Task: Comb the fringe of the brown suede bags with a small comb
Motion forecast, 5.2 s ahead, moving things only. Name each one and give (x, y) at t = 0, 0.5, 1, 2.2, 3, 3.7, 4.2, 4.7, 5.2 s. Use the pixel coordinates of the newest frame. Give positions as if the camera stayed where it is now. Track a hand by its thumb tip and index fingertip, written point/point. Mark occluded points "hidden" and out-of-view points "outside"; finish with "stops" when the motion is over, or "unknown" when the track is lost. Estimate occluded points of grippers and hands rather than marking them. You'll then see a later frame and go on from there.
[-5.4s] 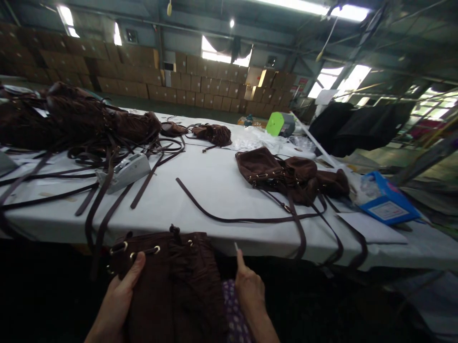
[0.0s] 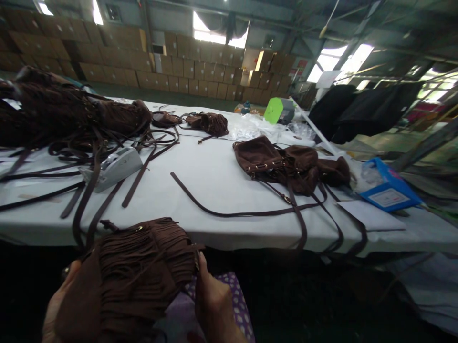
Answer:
small white comb: (197, 257) (243, 256) (241, 259) (180, 307) (180, 217) (169, 213) (178, 212) (187, 192) (166, 214)
brown suede fringed bag: hidden (126, 284) (176, 231) (193, 223) (194, 220) (193, 219) (190, 218) (168, 219) (188, 215)
right hand: (203, 285)/(201, 258) (245, 272)/(243, 253) (241, 258)/(240, 251) (194, 296)/(186, 293) (192, 221)/(185, 218) (180, 210)/(174, 211) (185, 218)/(183, 217) (190, 193)/(190, 192) (174, 214)/(170, 212)

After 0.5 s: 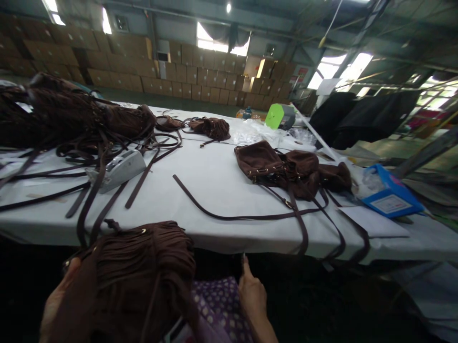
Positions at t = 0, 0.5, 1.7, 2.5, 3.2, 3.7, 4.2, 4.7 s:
small white comb: (244, 258) (241, 261) (180, 307) (182, 217) (172, 213) (180, 212) (189, 193) (169, 214)
brown suede fringed bag: (129, 281) (178, 231) (195, 224) (195, 221) (195, 220) (191, 219) (170, 219) (190, 216)
left hand: (86, 258)/(103, 245) (182, 194)/(184, 191) (199, 190)/(196, 189) (201, 189)/(197, 188) (179, 195)/(178, 190) (173, 194)/(171, 193) (151, 232)/(146, 236) (170, 195)/(174, 194)
right hand: (245, 274)/(244, 255) (242, 259)/(241, 253) (194, 297)/(186, 293) (194, 221)/(187, 219) (182, 210)/(177, 211) (187, 219)/(185, 218) (192, 194)/(192, 193) (176, 214)/(172, 213)

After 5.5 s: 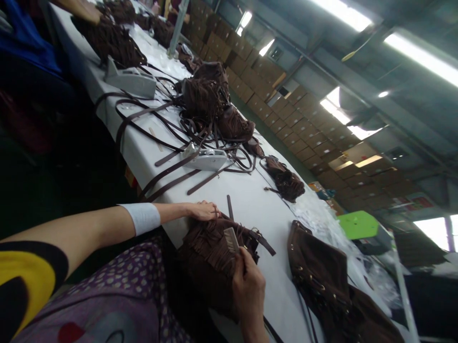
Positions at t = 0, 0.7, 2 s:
small white comb: (233, 242) (184, 284) (196, 321)
right hand: (236, 257)/(234, 247) (203, 285)/(201, 273) (208, 313)/(217, 321)

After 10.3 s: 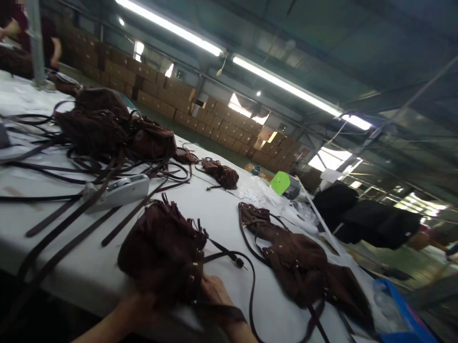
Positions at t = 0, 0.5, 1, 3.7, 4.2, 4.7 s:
small white comb: hidden hidden (234, 327) (219, 276) (167, 240) (157, 249)
brown suede fringed bag: (165, 252) (169, 260) (166, 267) (160, 297) (156, 301) hidden
left hand: (167, 296)/(175, 282) (166, 302)/(157, 308) (152, 235)/(149, 223) (140, 238)/(152, 239) (139, 254)/(152, 242) unknown

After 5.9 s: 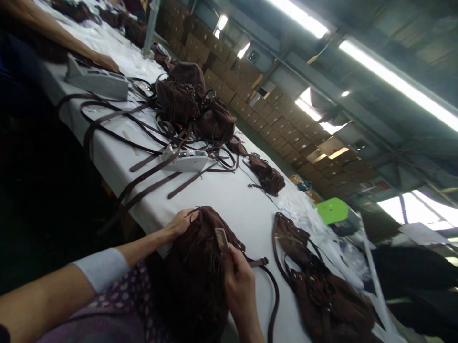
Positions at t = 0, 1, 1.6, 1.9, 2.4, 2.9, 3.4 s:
small white comb: (222, 241) hidden (232, 275) (225, 247) (226, 285) (203, 331) (229, 278)
brown suede fringed bag: (200, 269) (214, 257) (213, 263) (203, 258) (201, 256) (201, 247) (199, 248)
left hand: (203, 211)/(203, 217) (198, 229)/(203, 225) (241, 281)/(232, 277) (230, 243)/(224, 244) (228, 282)/(221, 282) (224, 290)/(217, 282) (223, 270)/(223, 275)

